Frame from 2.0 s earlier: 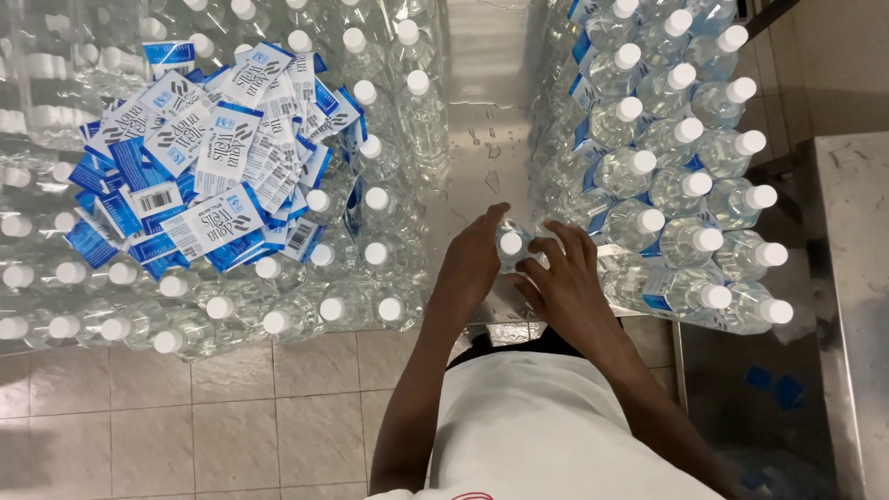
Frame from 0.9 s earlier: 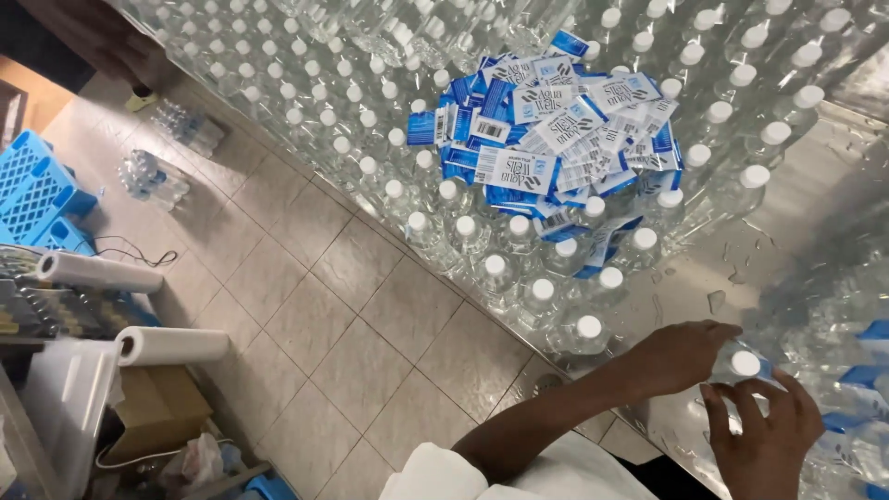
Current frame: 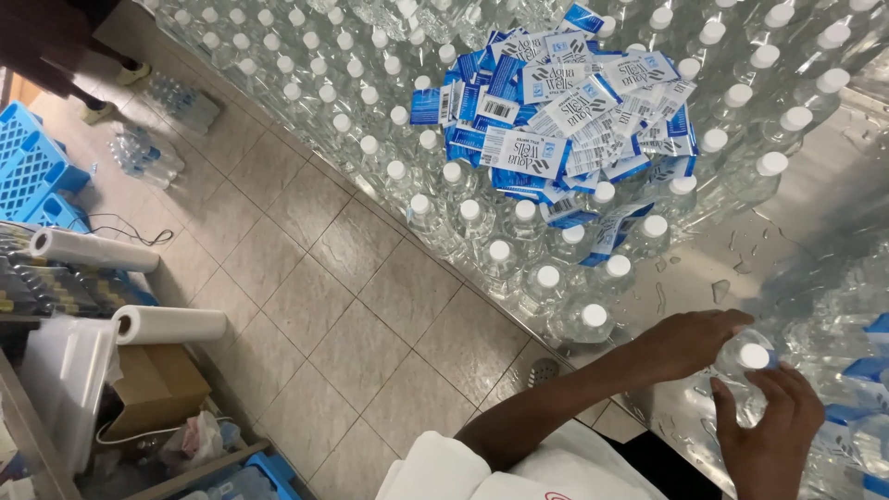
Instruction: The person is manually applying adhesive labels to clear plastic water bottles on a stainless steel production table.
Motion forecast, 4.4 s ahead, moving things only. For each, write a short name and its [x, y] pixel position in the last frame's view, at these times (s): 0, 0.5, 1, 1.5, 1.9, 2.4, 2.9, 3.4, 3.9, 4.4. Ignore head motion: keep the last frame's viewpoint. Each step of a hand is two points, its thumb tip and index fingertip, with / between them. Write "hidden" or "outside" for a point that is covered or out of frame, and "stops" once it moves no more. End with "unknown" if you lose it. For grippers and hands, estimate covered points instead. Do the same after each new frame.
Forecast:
clear water bottle with white cap and blue label sleeve: [747, 358] [745, 354] [742, 354] [745, 356] [745, 354] [739, 353] [739, 357] [723, 356] [712, 354] [683, 368]
left hand: [731, 337]/[750, 320] [730, 326]/[753, 317] [738, 322]/[754, 318] [745, 326]/[763, 330] [715, 341]/[748, 324] [707, 339]/[749, 320] [710, 372]/[723, 324] [666, 353]/[673, 337] [671, 365]/[674, 362] [653, 348]/[655, 338]
right hand: [714, 382]/[750, 371] [712, 383]/[737, 372] [733, 380]/[769, 366] [719, 382]/[748, 374] [719, 375]/[733, 380] [727, 376]/[742, 386] [722, 391]/[733, 384] [706, 379]/[780, 356] [680, 369]/[740, 348] [653, 376]/[718, 357]

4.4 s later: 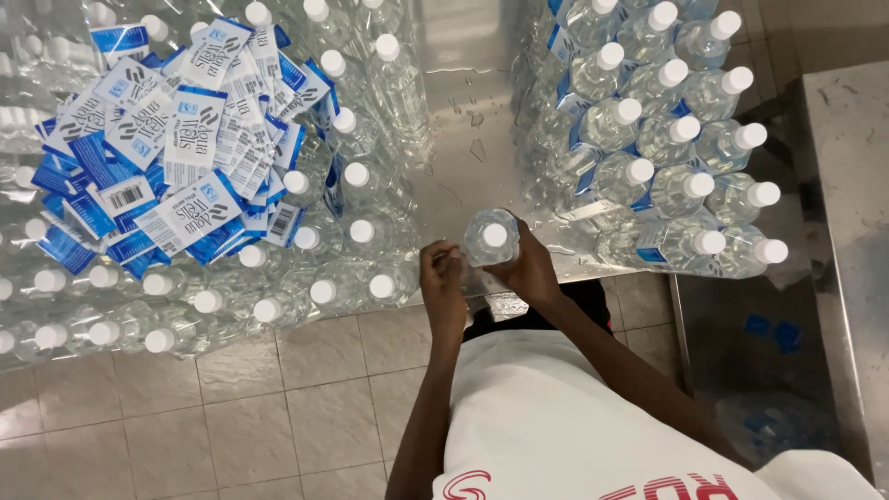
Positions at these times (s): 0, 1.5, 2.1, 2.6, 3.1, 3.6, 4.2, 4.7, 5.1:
left hand: [456, 248]/[453, 238] [465, 240]/[479, 205] [467, 226]/[475, 206] [476, 271]/[470, 224] [462, 252]/[466, 221] [465, 234]/[471, 215] [464, 258]/[464, 226] [461, 253]/[457, 222] [456, 252]/[459, 220]
right hand: [479, 263]/[504, 206] [519, 205]/[497, 202] [507, 223]/[490, 214] [517, 262]/[503, 218] [521, 247]/[505, 220] [509, 229]/[492, 216] [518, 240]/[506, 214] [516, 257]/[514, 224] [502, 279]/[506, 209]

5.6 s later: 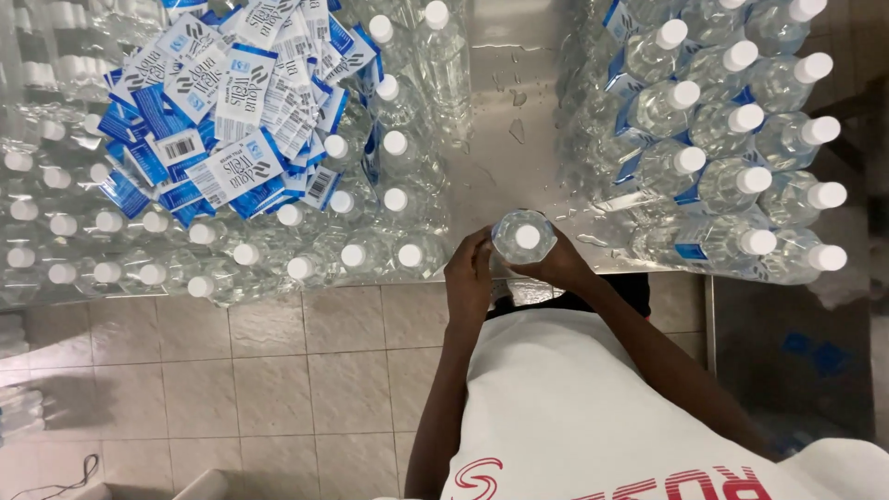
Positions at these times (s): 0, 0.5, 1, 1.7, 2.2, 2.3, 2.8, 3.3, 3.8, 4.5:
left hand: [484, 244]/[488, 226] [482, 240]/[488, 242] [534, 272]/[518, 263] [512, 268]/[492, 249] [503, 275]/[503, 261] [505, 276]/[507, 265] [509, 270]/[507, 268] [510, 267]/[511, 266] [489, 249]/[485, 226] [494, 238]/[502, 216]
right hand: [507, 268]/[523, 220] [502, 269]/[522, 225] [483, 291]/[506, 240] [549, 263]/[545, 253] [536, 269]/[529, 267] [545, 266]/[543, 258] [517, 272]/[518, 210] [511, 271]/[513, 211] [511, 274]/[516, 216] [518, 277]/[518, 220]

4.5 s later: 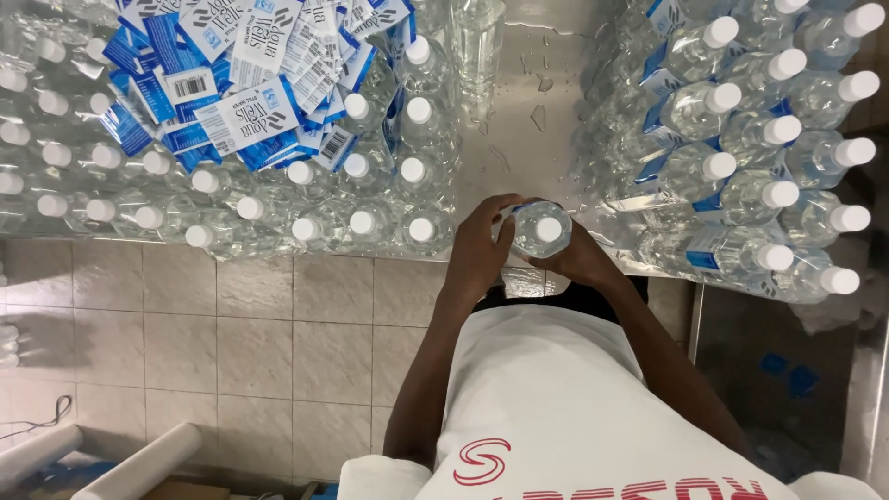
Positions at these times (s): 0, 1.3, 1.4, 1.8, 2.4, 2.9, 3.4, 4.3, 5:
left hand: [510, 219]/[521, 196] [557, 194]/[569, 186] [544, 207]/[557, 184] [566, 254]/[517, 195] [536, 251]/[521, 193] [540, 256]/[517, 200] [507, 257]/[508, 239] [506, 263]/[512, 246] [518, 257]/[519, 251]
right hand: [525, 262]/[533, 204] [537, 256]/[574, 208] [538, 254]/[573, 210] [544, 249]/[568, 217] [547, 255]/[559, 197] stops

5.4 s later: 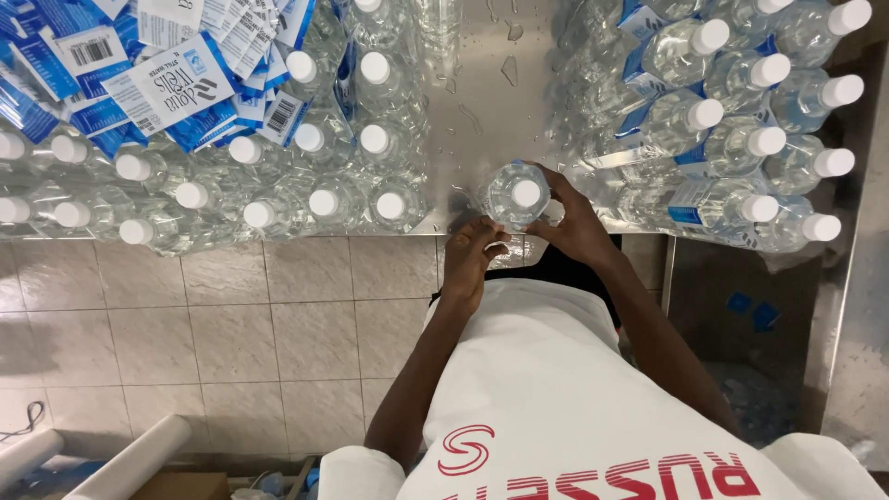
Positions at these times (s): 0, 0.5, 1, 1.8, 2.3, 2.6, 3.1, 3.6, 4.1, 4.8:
left hand: [494, 227]/[495, 224] [478, 207]/[470, 197] [475, 205]/[471, 185] [488, 180]/[493, 160] [492, 168]/[502, 160] [489, 171]/[491, 141] [492, 229]/[469, 179] [503, 229]/[480, 193] [514, 234]/[486, 190] [532, 220]/[479, 164]
right hand: [515, 229]/[531, 162] [514, 223]/[525, 162] [511, 224]/[522, 162] [516, 237]/[538, 149] [508, 233]/[527, 158] [500, 227]/[537, 170] [510, 223]/[516, 153] [502, 220]/[527, 157] [499, 220]/[537, 151] [517, 211]/[527, 151]

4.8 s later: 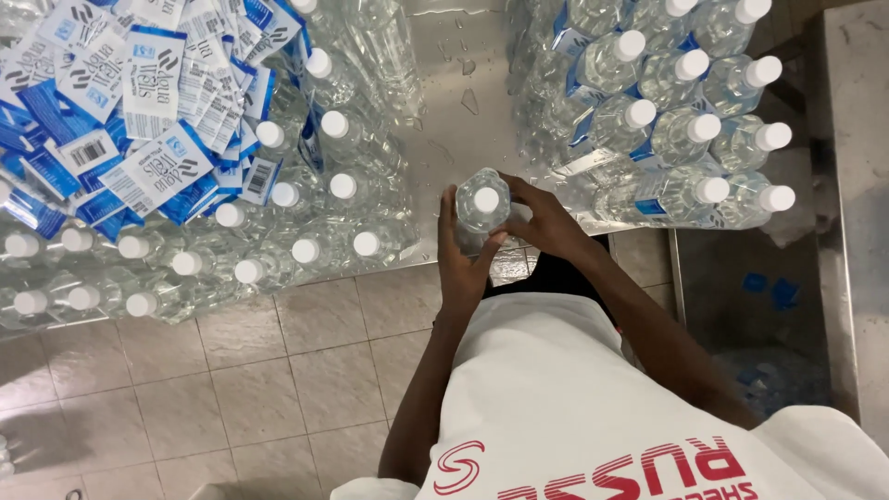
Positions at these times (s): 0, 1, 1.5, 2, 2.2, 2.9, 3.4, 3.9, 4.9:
clear water bottle with white cap and blue label sleeve: [482, 201] [477, 208] [478, 209] [475, 206] [473, 207] [491, 206] stops
left hand: [504, 235]/[446, 192] [502, 230]/[444, 181] [500, 226]/[434, 181] [496, 233]/[449, 178] [463, 237]/[437, 190] [467, 208]/[467, 167] [471, 219]/[471, 183] [461, 222]/[461, 191] [467, 227]/[472, 223]
right hand: [492, 229]/[490, 172] [509, 217]/[508, 210] [510, 218]/[509, 212] [498, 231]/[504, 185] [499, 234]/[503, 196] [480, 235]/[503, 176] [512, 233]/[520, 168] [505, 236]/[512, 173] [507, 238]/[514, 176]

